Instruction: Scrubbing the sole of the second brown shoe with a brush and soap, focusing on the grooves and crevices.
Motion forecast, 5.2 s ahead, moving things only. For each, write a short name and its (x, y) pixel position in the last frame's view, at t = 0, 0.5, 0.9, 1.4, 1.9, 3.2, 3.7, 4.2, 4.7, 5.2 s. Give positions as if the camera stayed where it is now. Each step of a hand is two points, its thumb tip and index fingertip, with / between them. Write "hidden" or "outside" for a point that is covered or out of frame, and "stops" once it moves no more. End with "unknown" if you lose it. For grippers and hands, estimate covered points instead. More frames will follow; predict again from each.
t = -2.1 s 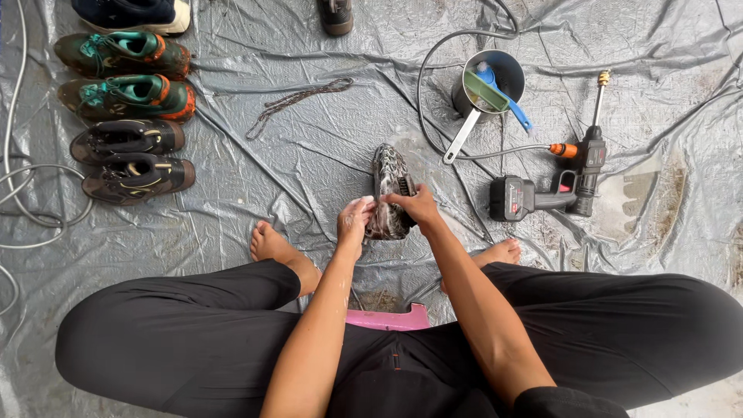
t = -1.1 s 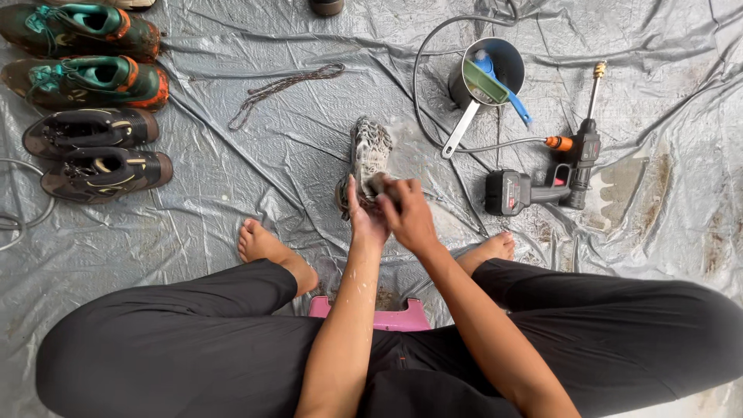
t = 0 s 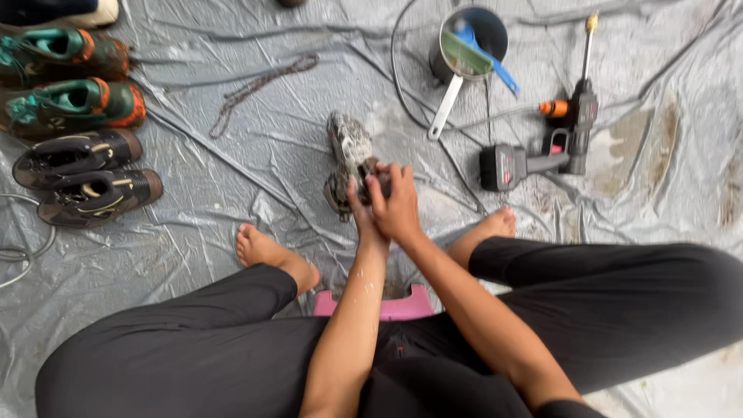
soapy brown shoe: (351, 163) (361, 170) (339, 151) (362, 153) (357, 152) (354, 143) (345, 140) (348, 135) (376, 134) (363, 143)
small dark scrub brush: (375, 176) (388, 177) (376, 175) (396, 162) (390, 167) (394, 153) (384, 154) (379, 166) (415, 129) (458, 48)
left hand: (352, 195)/(370, 186) (350, 177)/(370, 170) (344, 174)/(367, 168) (354, 165)/(375, 160) (352, 164)/(375, 158) (356, 166)/(376, 160) (344, 167)/(367, 154) (346, 160)/(367, 152) (363, 154)/(382, 156) (326, 167)/(368, 181)
right hand: (369, 186)/(380, 177) (380, 186)/(390, 175) (388, 173)/(400, 163) (389, 165)/(399, 157) (382, 175)/(391, 166) (387, 159)/(398, 152) (376, 159)/(389, 150) (372, 178)/(385, 167) (396, 128)/(410, 124) (444, 61)/(452, 51)

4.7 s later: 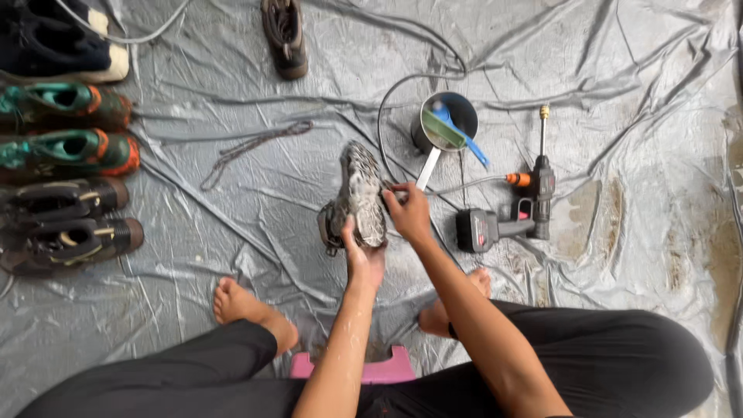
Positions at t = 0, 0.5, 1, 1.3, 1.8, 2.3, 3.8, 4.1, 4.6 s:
soapy brown shoe: (361, 195) (348, 202) (342, 201) (339, 201) (318, 232) (336, 234) (342, 238) (339, 244) (345, 246)
small dark scrub brush: (397, 193) (434, 124) (439, 123) (400, 140) (338, 233) (347, 210) (358, 220) (354, 227) (352, 238)
left hand: (349, 214)/(366, 215) (311, 223)/(351, 237) (358, 250)/(314, 221) (350, 230)/(324, 204) (342, 264)/(323, 223) (349, 262)/(335, 231) (356, 268)/(336, 231) (357, 274)/(338, 238) (354, 266)/(346, 232)
right hand: (380, 191)/(393, 188) (422, 134)/(429, 126) (429, 127)/(438, 118) (402, 144)/(402, 142) (330, 243)/(338, 228) (338, 212)/(349, 210) (343, 218)/(363, 223) (335, 228)/(356, 229) (338, 245)/(360, 244)

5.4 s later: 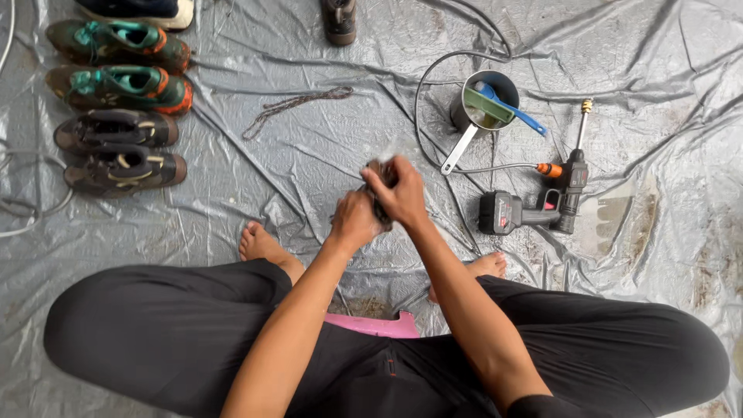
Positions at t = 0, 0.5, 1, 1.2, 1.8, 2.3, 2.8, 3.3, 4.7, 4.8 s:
small dark scrub brush: (381, 173) (374, 188) (397, 189) (375, 197) (378, 191) (401, 188) (387, 206) (408, 201) (413, 199) (393, 204)
left hand: (396, 228)/(380, 203) (391, 211)/(373, 188) (389, 235)/(380, 191) (384, 227)/(379, 186) (388, 231)/(378, 195) (396, 233)/(380, 193) (388, 228)/(379, 197) (393, 233)/(378, 197) (394, 230)/(373, 197) (390, 227)/(372, 200)
right hand: (363, 179)/(388, 181) (368, 199)/(371, 180) (379, 196)/(390, 181) (357, 213)/(369, 192) (360, 201)/(372, 184) (384, 189)/(398, 187) (367, 213)/(381, 207) (392, 201)/(404, 203) (389, 199)/(408, 202) (372, 208)/(388, 207)

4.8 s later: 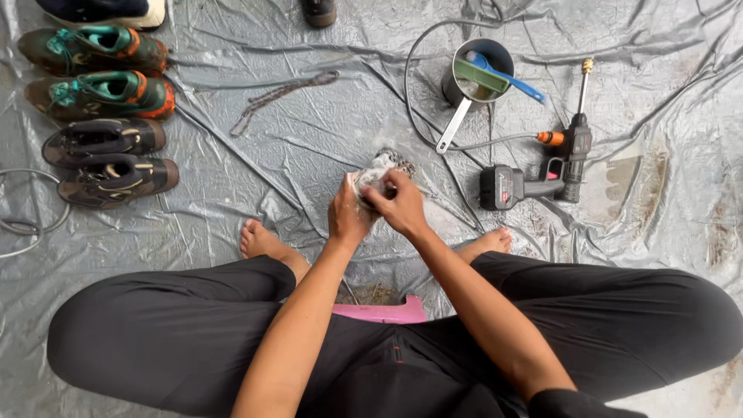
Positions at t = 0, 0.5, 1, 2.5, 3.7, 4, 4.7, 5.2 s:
soapy brown shoe: (378, 179) (381, 180) (380, 179) (379, 176) (381, 178) (380, 177) (376, 147) (410, 166)
small dark scrub brush: (384, 189) (398, 182) (403, 181) (382, 196) (407, 181) (409, 174) (470, 80) (450, 137)
left hand: (383, 214)/(362, 187) (392, 216)/(366, 181) (393, 215)/(365, 181) (382, 205)/(366, 179) (389, 218)/(364, 179) (390, 211)/(364, 176) (394, 195)/(355, 156) (421, 160)/(383, 157)
right hand: (363, 196)/(380, 193) (377, 182)/(391, 184) (378, 184)/(396, 187) (359, 208)/(374, 196) (388, 187)/(407, 185) (390, 182)/(408, 181) (458, 87)/(465, 87) (453, 133)/(467, 126)

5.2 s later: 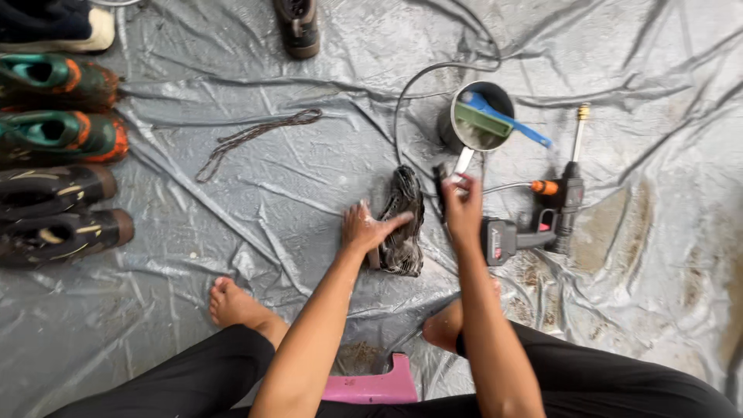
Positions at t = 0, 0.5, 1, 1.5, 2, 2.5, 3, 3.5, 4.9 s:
soapy brown shoe: (399, 223) (356, 213) (339, 241) (331, 237) (310, 224) (329, 227) (346, 240) (342, 240) (350, 216)
small dark scrub brush: (442, 188) (421, 204) (385, 231) (372, 240) (347, 247) (359, 254) (379, 246) (372, 247) (372, 240)
left hand: (413, 222)/(369, 207) (371, 210)/(357, 209) (334, 227)/(320, 242) (324, 269)/(365, 266) (311, 251)/(344, 236) (325, 258)/(356, 242) (338, 253)/(368, 238) (334, 251)/(366, 235) (348, 245)/(377, 233)
right hand: (446, 185)/(460, 176) (419, 205)/(426, 194) (366, 243)/(388, 222) (365, 250)/(370, 229) (347, 267)/(347, 249) (352, 271)/(359, 255) (371, 249)/(380, 240) (376, 251)/(386, 241) (379, 239)/(389, 230)

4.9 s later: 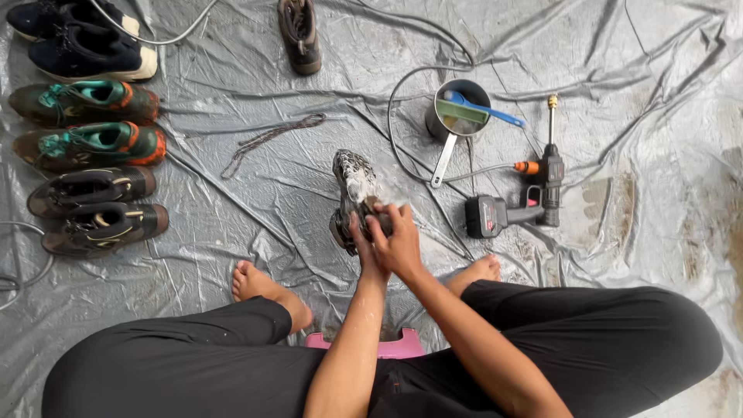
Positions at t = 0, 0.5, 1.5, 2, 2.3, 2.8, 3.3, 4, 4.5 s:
soapy brown shoe: (356, 197) (367, 201) (359, 187) (370, 192) (370, 189) (362, 170) (370, 191) (357, 191) (370, 199)
small dark scrub brush: (377, 217) (395, 214) (379, 210) (401, 198) (404, 193) (388, 206) (402, 199) (383, 212) (422, 195)
left hand: (356, 219)/(382, 215) (363, 216)/(386, 213) (357, 213)/(380, 208) (360, 215)/(383, 207) (356, 217)/(382, 205) (359, 204)/(380, 196) (358, 215)/(380, 207) (362, 208)/(388, 200) (355, 209)/(373, 208)
right hand: (383, 215)/(391, 207) (384, 217)/(393, 209) (374, 221)/(383, 212) (387, 207)/(397, 200) (392, 203)/(402, 197) (381, 222)/(391, 214) (389, 209)/(399, 203) (388, 220)/(398, 214) (414, 192)/(424, 191)

